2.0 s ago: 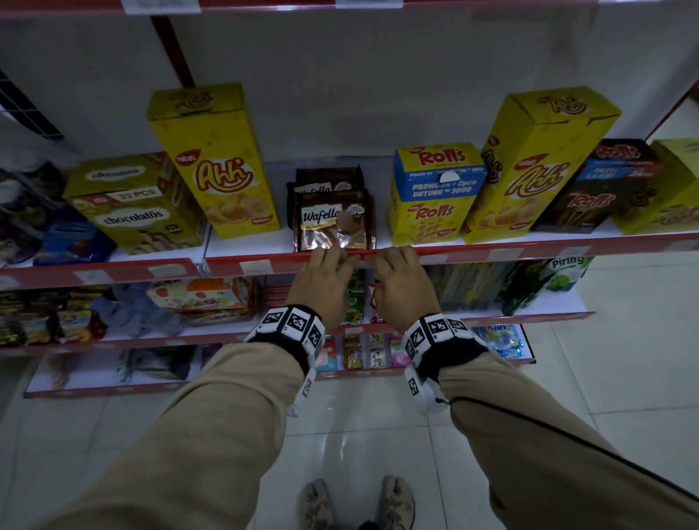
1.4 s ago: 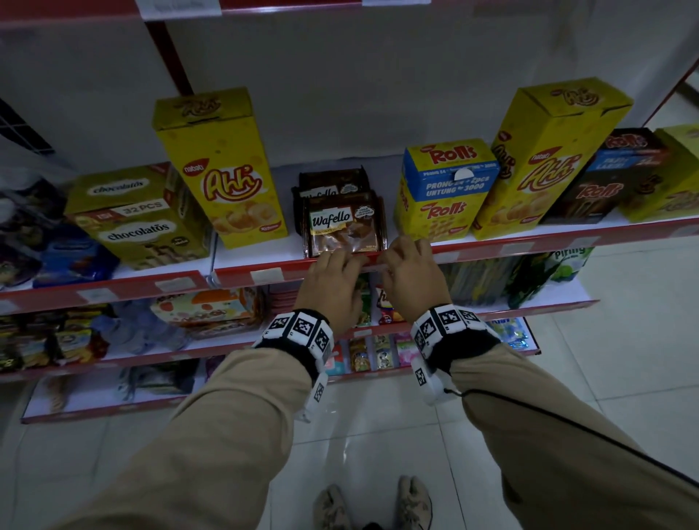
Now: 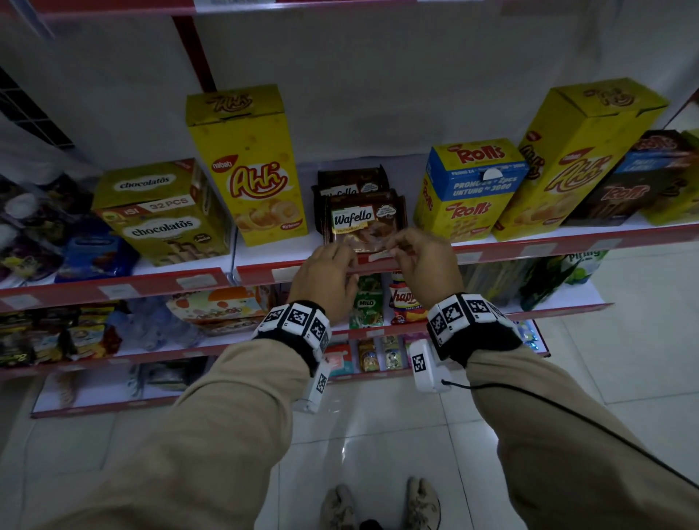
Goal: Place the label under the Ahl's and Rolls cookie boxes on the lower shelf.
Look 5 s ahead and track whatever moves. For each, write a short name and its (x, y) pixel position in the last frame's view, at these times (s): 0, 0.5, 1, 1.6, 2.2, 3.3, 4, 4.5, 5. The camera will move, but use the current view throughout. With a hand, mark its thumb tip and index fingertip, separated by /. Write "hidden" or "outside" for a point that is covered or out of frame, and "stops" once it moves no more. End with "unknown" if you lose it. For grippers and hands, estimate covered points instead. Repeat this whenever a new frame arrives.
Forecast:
small white price label: (381, 256) (373, 267) stops
small white price label: (285, 274) (285, 274) (285, 274) (285, 274) (285, 274) (266, 276) (267, 256) (258, 281) (262, 281)
left hand: (354, 275)/(351, 257) (363, 284)/(357, 260) (352, 281)/(356, 263) (344, 281)/(350, 262) (283, 296)/(288, 269) (267, 306)/(275, 271) (269, 269)/(269, 263) (269, 280)/(266, 276) (269, 282)/(266, 281)
right hand: (396, 250)/(389, 247) (390, 271)/(387, 261) (395, 267)/(389, 260) (390, 280)/(390, 265) (329, 300)/(322, 270) (305, 300)/(298, 275) (291, 267)/(301, 255) (292, 266)/(283, 265) (291, 272)/(284, 265)

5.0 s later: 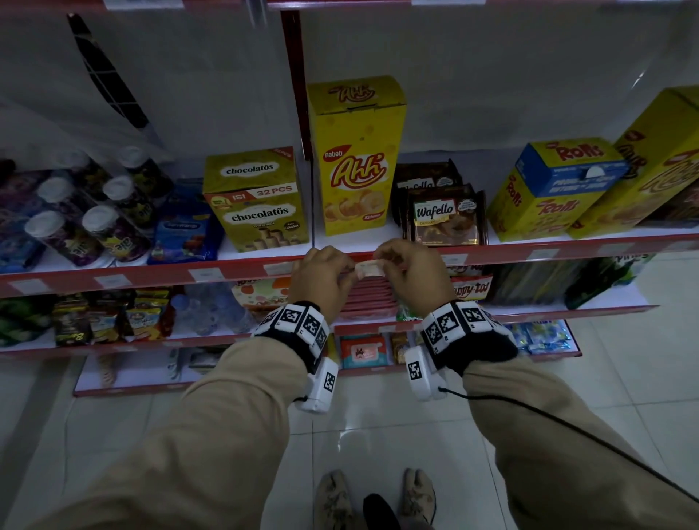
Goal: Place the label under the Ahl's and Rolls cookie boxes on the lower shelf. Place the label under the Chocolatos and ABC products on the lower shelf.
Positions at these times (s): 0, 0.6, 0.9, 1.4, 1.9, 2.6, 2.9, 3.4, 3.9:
small white price label: (369, 269) (366, 263) (369, 266) (368, 267) (349, 265) stops
left hand: (358, 270)/(351, 270) (360, 272)/(354, 248) (357, 270)/(353, 261) (356, 269)/(354, 259) (342, 278)/(348, 261) (287, 284)/(300, 260) (259, 298)/(277, 269) (258, 302)/(270, 270) (257, 296)/(266, 264)
right hand: (383, 261)/(376, 255) (388, 255)/(381, 251) (388, 268)/(383, 260) (392, 264)/(387, 262) (398, 274)/(393, 260) (338, 279)/(334, 263) (297, 291)/(310, 253) (296, 295)/(299, 265) (291, 295)/(290, 270)

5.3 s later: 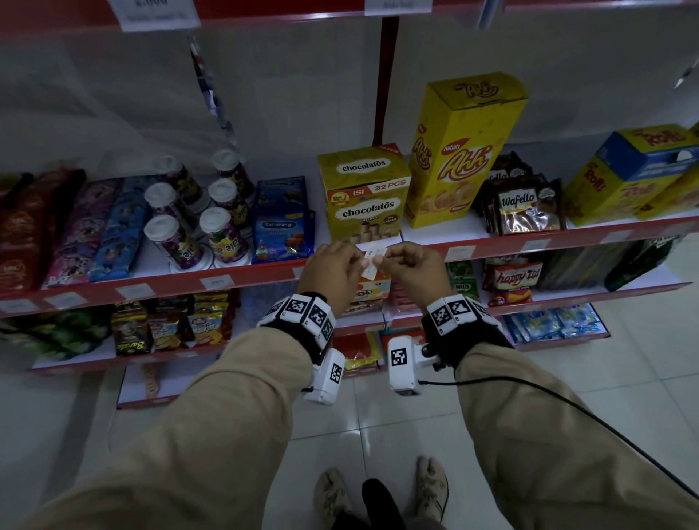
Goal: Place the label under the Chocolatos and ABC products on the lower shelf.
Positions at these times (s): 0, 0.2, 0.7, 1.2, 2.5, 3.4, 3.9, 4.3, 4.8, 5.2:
small white price label: (372, 257) (373, 262) (372, 254) (374, 246) (373, 267) (355, 264) stops
small white price label: (298, 272) (298, 272) (298, 272) (298, 272) (298, 272) (298, 272) (298, 272) (298, 272) (302, 272) (305, 252)
left hand: (364, 259)/(357, 264) (365, 262)/(359, 264) (364, 260)/(356, 256) (363, 264)/(361, 238) (357, 270)/(356, 260) (326, 281)/(327, 261) (286, 286)/(292, 264) (275, 290)/(291, 268) (277, 290)/(289, 265) (288, 263)/(286, 256)
right hand: (378, 258)/(385, 261) (388, 251)/(391, 246) (389, 250)/(388, 248) (393, 248)/(390, 247) (397, 265)/(390, 258) (377, 272)/(369, 259) (328, 286)/(320, 273) (321, 289)/(316, 272) (314, 274)/(313, 266) (305, 259)/(311, 250)

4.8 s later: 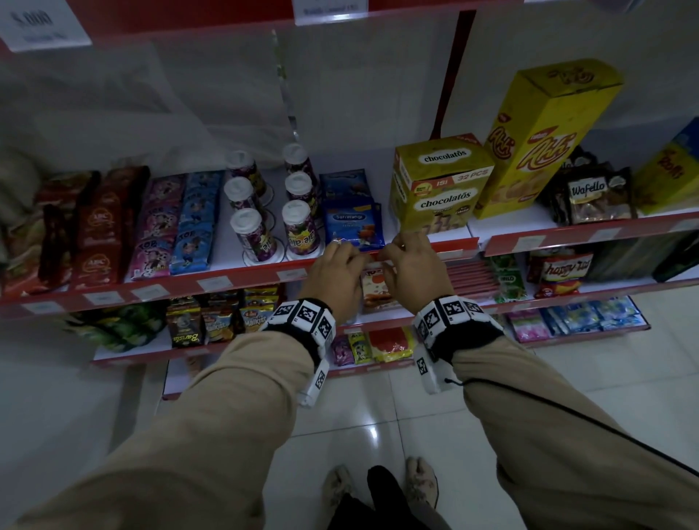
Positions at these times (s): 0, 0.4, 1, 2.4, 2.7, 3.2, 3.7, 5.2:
small white price label: (374, 263) (379, 243) (375, 251) (358, 264) stops
left hand: (355, 281)/(364, 256) (368, 254)/(362, 247) (363, 254)/(355, 257) (345, 272)/(344, 257) (343, 273)/(344, 257) (342, 275)/(344, 257) (341, 284)/(338, 261) (273, 297)/(275, 274)
right hand: (391, 264)/(388, 257) (383, 250)/(390, 241) (385, 260)/(388, 243) (378, 262)/(377, 255) (380, 263)/(380, 257) (384, 264)/(381, 260) (384, 269)/(377, 256) (304, 289)/(304, 274)

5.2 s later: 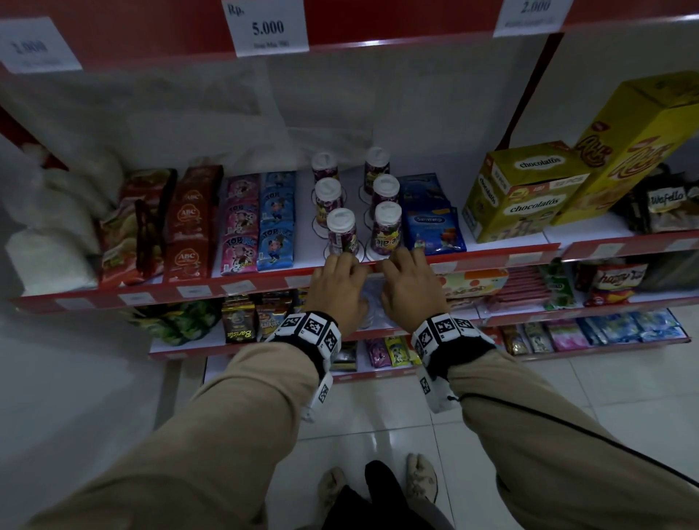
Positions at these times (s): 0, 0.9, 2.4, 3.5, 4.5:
small white price label: (374, 269) (384, 252) (369, 274) stops
left hand: (362, 296)/(361, 273) (363, 283)/(358, 267) (351, 289)/(354, 269) (338, 290)/(351, 270) (285, 299)/(297, 271)
right hand: (390, 289)/(388, 274) (394, 260)/(393, 252) (388, 277)/(384, 263) (395, 278)/(388, 270) (341, 294)/(336, 273)

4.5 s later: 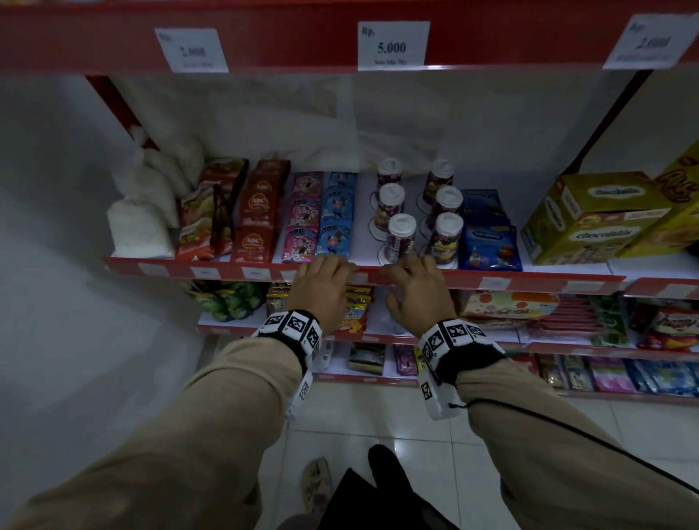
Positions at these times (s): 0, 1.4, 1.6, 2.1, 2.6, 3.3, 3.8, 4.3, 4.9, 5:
small white price label: (358, 278) (335, 279) (333, 276) (333, 264) (330, 271) (332, 262) (324, 274) (328, 280) (333, 279) (333, 279)
left hand: (338, 292)/(352, 267) (333, 308)/(334, 277) (327, 295)/(335, 269) (331, 273)/(329, 268) (331, 274)/(327, 272) (311, 282)/(314, 269) (313, 284)/(318, 267) (314, 284)/(317, 271) (312, 289)/(316, 272) (311, 290)/(317, 269)
right hand: (391, 295)/(388, 274) (359, 288)/(363, 280) (362, 279)/(359, 276) (348, 279)/(350, 270) (347, 268)/(352, 265) (350, 260)/(349, 258) (343, 277)/(340, 269) (347, 276)/(346, 274) (354, 284)/(348, 273) (354, 288)/(346, 271)

